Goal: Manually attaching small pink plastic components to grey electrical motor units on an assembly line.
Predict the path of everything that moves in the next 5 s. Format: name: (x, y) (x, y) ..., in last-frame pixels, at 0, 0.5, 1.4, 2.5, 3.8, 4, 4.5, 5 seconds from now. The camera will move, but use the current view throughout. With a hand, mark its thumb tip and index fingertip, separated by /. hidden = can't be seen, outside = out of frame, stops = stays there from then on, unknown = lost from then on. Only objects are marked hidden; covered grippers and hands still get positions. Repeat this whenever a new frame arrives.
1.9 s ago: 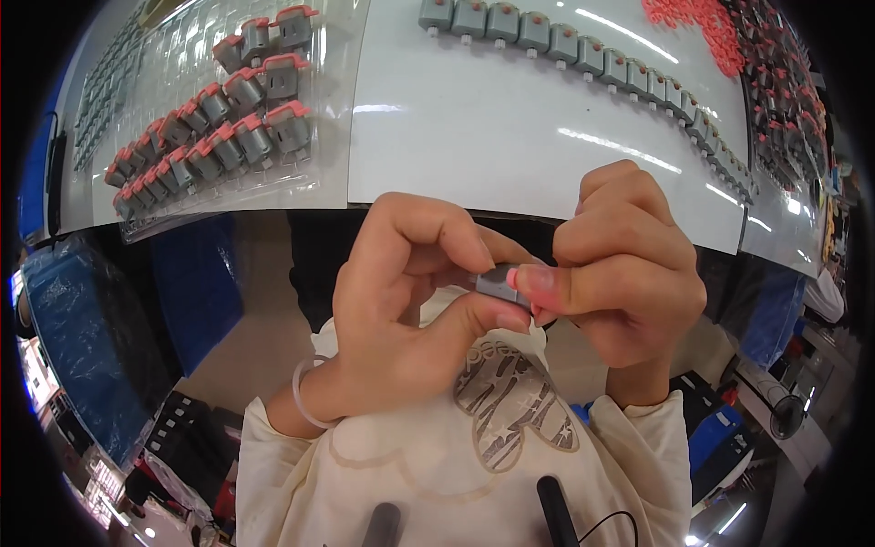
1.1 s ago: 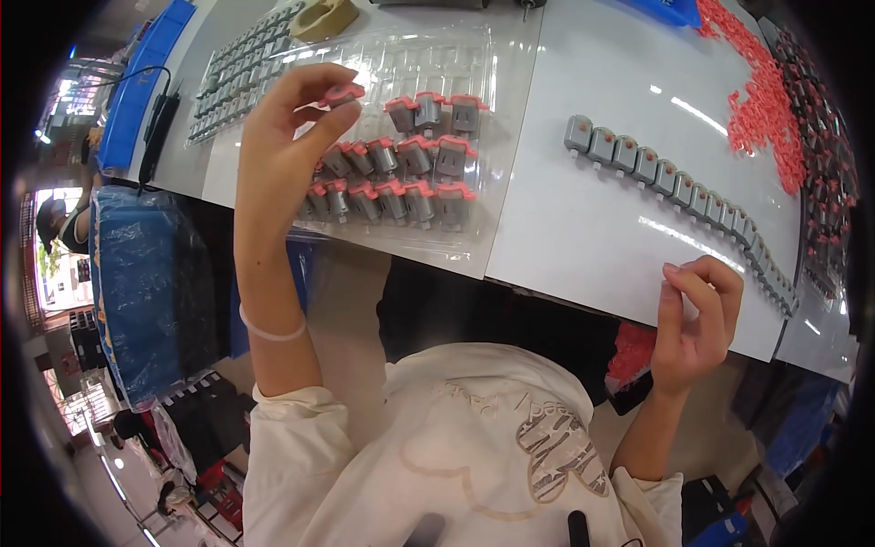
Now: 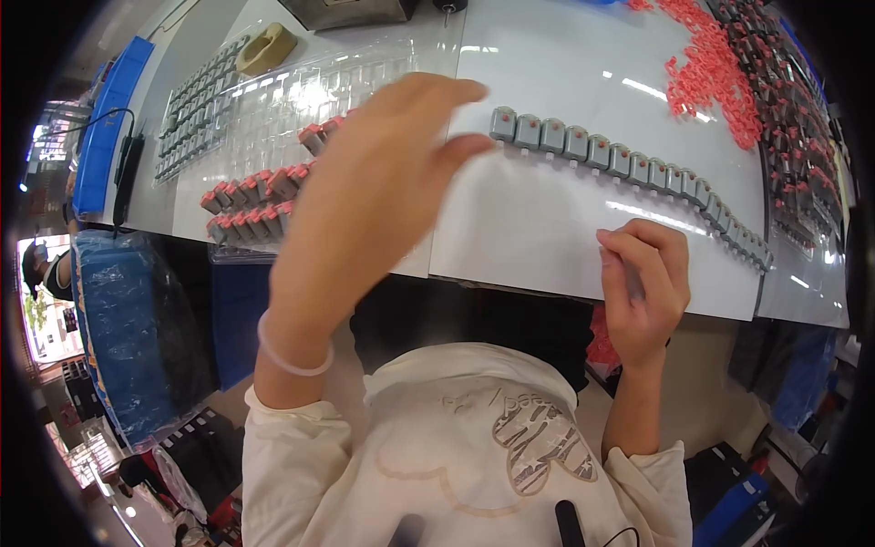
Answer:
grey motor: (503, 124) (497, 148) (474, 130) (424, 235) (500, 318) (497, 315) (499, 330) (498, 327)
grey motor: (528, 130) (528, 130) (493, 144) (535, 132) (520, 148) stops
pink plastic clip: hidden hidden (706, 135) (564, 113) (518, 316) (519, 308) (512, 320) (514, 316)
left hand: (469, 137)/(464, 95) (515, 179)/(492, 136) (461, 140)/(484, 105) (400, 234)/(430, 209) (494, 337)/(497, 289) (492, 335)/(490, 289) (490, 349)/(502, 301) (498, 352)/(502, 301)
right hand: (614, 252)/(612, 239) (706, 184)/(705, 166) (718, 133)/(711, 120) (549, 117)/(549, 107) (515, 353)/(528, 287) (514, 355)/(538, 286) (517, 364)/(520, 309) (516, 350)/(523, 318)

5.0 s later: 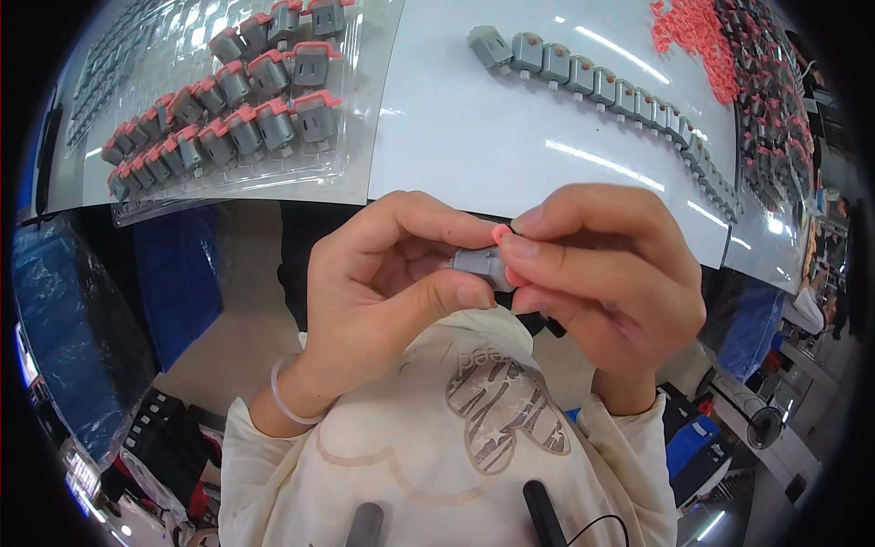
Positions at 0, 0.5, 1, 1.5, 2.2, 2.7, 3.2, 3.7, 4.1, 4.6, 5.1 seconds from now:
grey motor: (481, 268) (506, 288) (503, 300) (522, 307) (171, 47) (209, 65) (201, 58) stops
grey motor: (489, 46) (489, 46) (489, 46) (489, 46) (489, 46) (489, 46) (517, 42) (479, 51) (530, 227) hidden hidden
pink plastic clip: (506, 252) (540, 273) (527, 304) (539, 312) (174, 33) (204, 51) (195, 46) stops
left hand: (480, 302)/(482, 232) (500, 321)/(508, 250) (539, 326)/(454, 161) (537, 365)/(467, 271) (172, 36)/(173, 18) (199, 62)/(204, 42) (521, 95)/(511, 32) (466, 93)/(462, 51) (445, 155)/(445, 133) (463, 240)/(497, 221) (535, 100)/(527, 44)
right hand: (504, 298)/(521, 253) (512, 346)/(552, 277) (512, 341)/(538, 297) (542, 343)/(555, 292) (579, 168)/(592, 151) (582, 164)/(588, 143) (678, 133)/(683, 112) (701, 54)/(698, 46) (646, 11)/(659, 13) (676, 9)/outside (676, 108)/(657, 94)

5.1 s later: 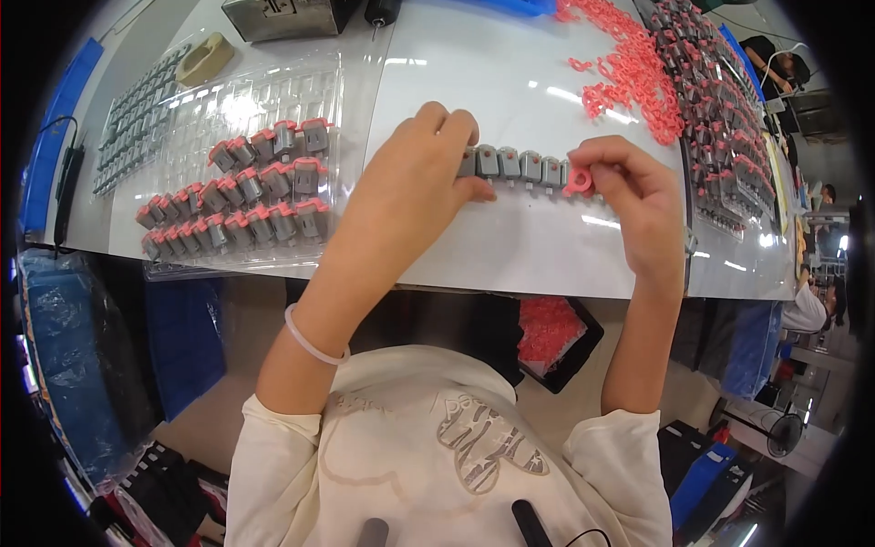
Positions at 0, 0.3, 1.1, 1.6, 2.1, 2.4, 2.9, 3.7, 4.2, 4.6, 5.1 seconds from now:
grey motor: (466, 161) (464, 160) (424, 174) (449, 268) (455, 305) (468, 326) (475, 317) (486, 349) (477, 352) (472, 343) (460, 333)
grey motor: (487, 161) (487, 159) (444, 169) stops
grey motor: (509, 163) (506, 157) (466, 162) stops
pink plastic clip: (578, 182) (537, 209) (532, 217) (505, 254) (472, 308) (486, 326) (497, 321) (503, 357) (499, 351) (491, 345) (478, 329)
left hand: (477, 187)/(466, 141) (478, 184)/(470, 140) (407, 181)/(438, 152) (457, 297)/(456, 232) (485, 338)/(453, 236) (496, 370)/(473, 269) (483, 330)/(485, 280) (487, 379)/(502, 308) (472, 384)/(494, 313) (473, 360)/(485, 290) (479, 351)/(471, 289)
right hand: (595, 169)/(576, 161) (551, 214)/(544, 193) (550, 220)/(541, 203) (522, 270)/(535, 243) (479, 330)/(484, 283) (480, 353)/(501, 310) (488, 341)/(513, 299) (520, 349)/(509, 339) (504, 376)/(500, 370) (496, 341)/(498, 327) (489, 364)/(486, 336)

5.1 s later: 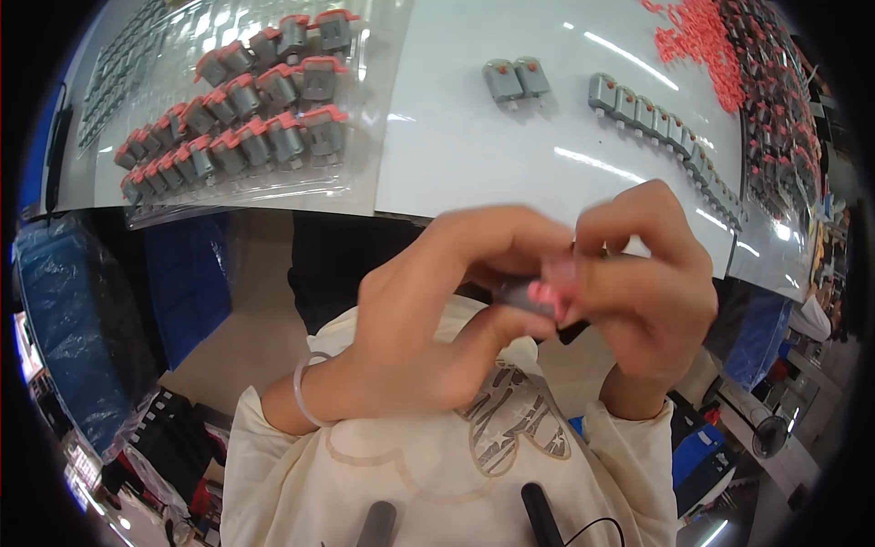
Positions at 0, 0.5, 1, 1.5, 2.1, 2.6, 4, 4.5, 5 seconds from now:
grey motor: (524, 297) (174, 85) (200, 83) stops
grey motor: (502, 81) (502, 81) (502, 81) (502, 81) (500, 95) (496, 98) (506, 79) (541, 194) (538, 223)
grey motor: (532, 77) (532, 77) (532, 77) (532, 77) (532, 77) (527, 102) (512, 143) stops
pink plastic clip: (550, 295) (171, 73) (200, 69) stops
pink plastic clip: hidden hidden hidden hidden hidden (661, 7) (612, 115) (587, 217) (562, 204)
left hand: (545, 322)/(559, 245) (185, 70)/(179, 50) (205, 72)/(204, 68) (534, 118)/(510, 54) (514, 132)/(502, 78) (506, 134)/(502, 86) (484, 79)/(505, 40) (528, 212)/(537, 153) (530, 236)/(543, 175)
right hand: (556, 339)/(561, 305) (640, 206)/(664, 168) (622, 198)/(629, 166) (651, 193)/(654, 176) (671, 24)/(669, 11) (659, 14)/(661, 10) (603, 126)/(602, 121) (583, 231)/(587, 206) (557, 257)/(583, 213)

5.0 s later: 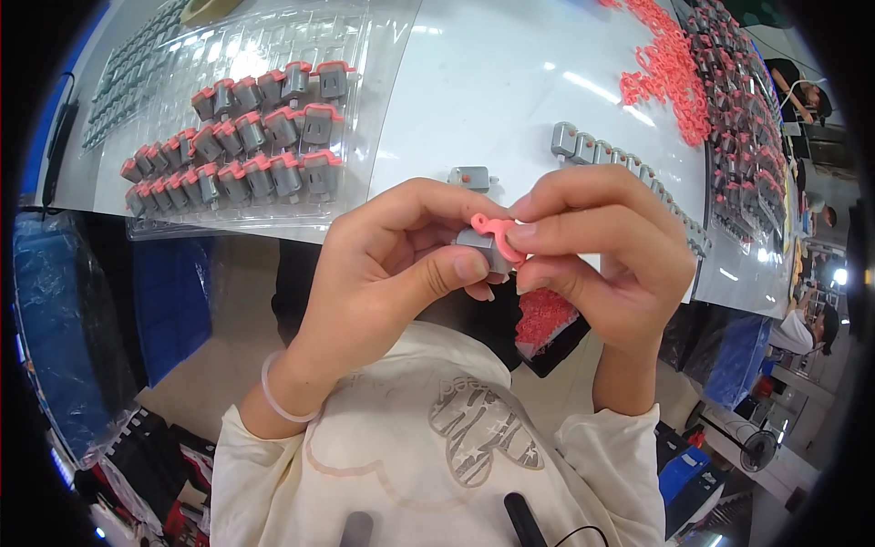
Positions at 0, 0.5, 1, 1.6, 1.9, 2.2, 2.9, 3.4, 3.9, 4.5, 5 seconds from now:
grey motor: (483, 250) (480, 259) (494, 327) (187, 154) (133, 118) (185, 115) stops
grey motor: (472, 179) (472, 179) (472, 179) (472, 179) (472, 179) (472, 179) (469, 168) (467, 266) (435, 325) (488, 277) (469, 291)
pink plastic clip: (498, 234) (503, 249) (510, 335) (320, 178) (130, 104) (183, 105) stops
pink plastic clip: hidden hidden hidden hidden hidden hidden hidden hidden (662, 93) (543, 265) (489, 287)
left hand: (480, 262)/(493, 211) (481, 281)/(484, 206) (507, 337)/(455, 317) (278, 211)/(282, 156) (130, 114)/(129, 95) (184, 114)/(188, 96) (473, 203)/(497, 172) (448, 258)/(470, 224) (442, 346)/(459, 287) (473, 291)/(479, 245) (469, 313)/(474, 257)
right hand: (505, 280)/(523, 242) (512, 271)/(515, 251) (492, 366)/(516, 342) (604, 276)/(595, 231) (636, 260)/(626, 250) (624, 265)/(617, 254) (631, 244)/(626, 229) (664, 108)/(663, 95) (671, 107)/(668, 91) (579, 247)/(578, 212) (498, 303)/(493, 273)

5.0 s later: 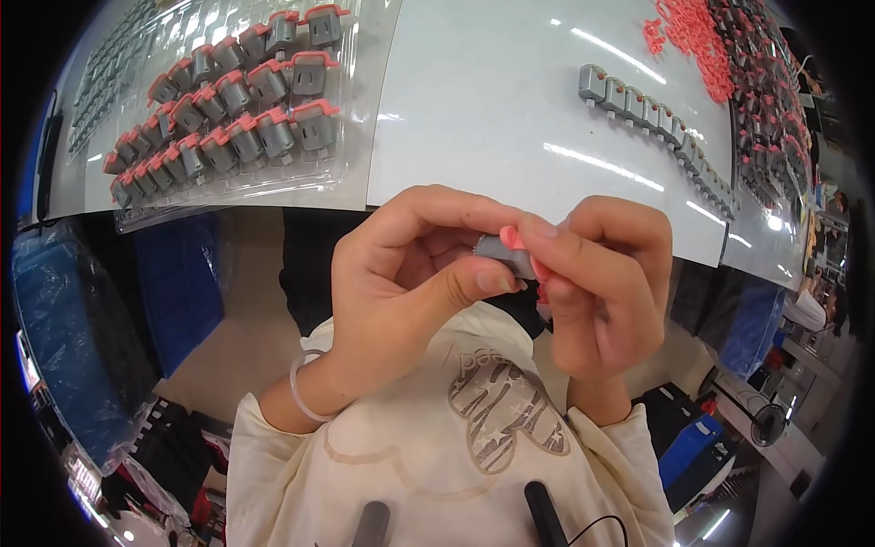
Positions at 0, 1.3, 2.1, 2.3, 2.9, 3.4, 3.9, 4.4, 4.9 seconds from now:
grey motor: (502, 254) (134, 148) (145, 103) stops
grey motor: (592, 83) (592, 83) (592, 83) (592, 83) (583, 109) (551, 78) (551, 175) (519, 208) (528, 263)
pink plastic clip: (522, 249) (134, 136) (141, 93) stops
pink plastic clip: hidden hidden hidden hidden hidden (671, 36) (601, 191) (545, 217) (552, 265)
left hand: (502, 280)/(505, 214) (133, 168)/(133, 132) (134, 94)/(138, 88) (381, 42)/(393, 6) (579, 143)/(591, 94) (562, 106)/(554, 63) (550, 188)/(559, 146) (531, 240)/(529, 177) (531, 284)/(535, 223)
right hand: (536, 267)/(533, 232) (511, 292)/(522, 215) (510, 223)/(521, 199) (627, 177)/(641, 154) (690, 61)/(690, 47) (679, 45)/(684, 41) (617, 211)/(623, 185) (550, 235)/(564, 202) (524, 295)/(561, 248)

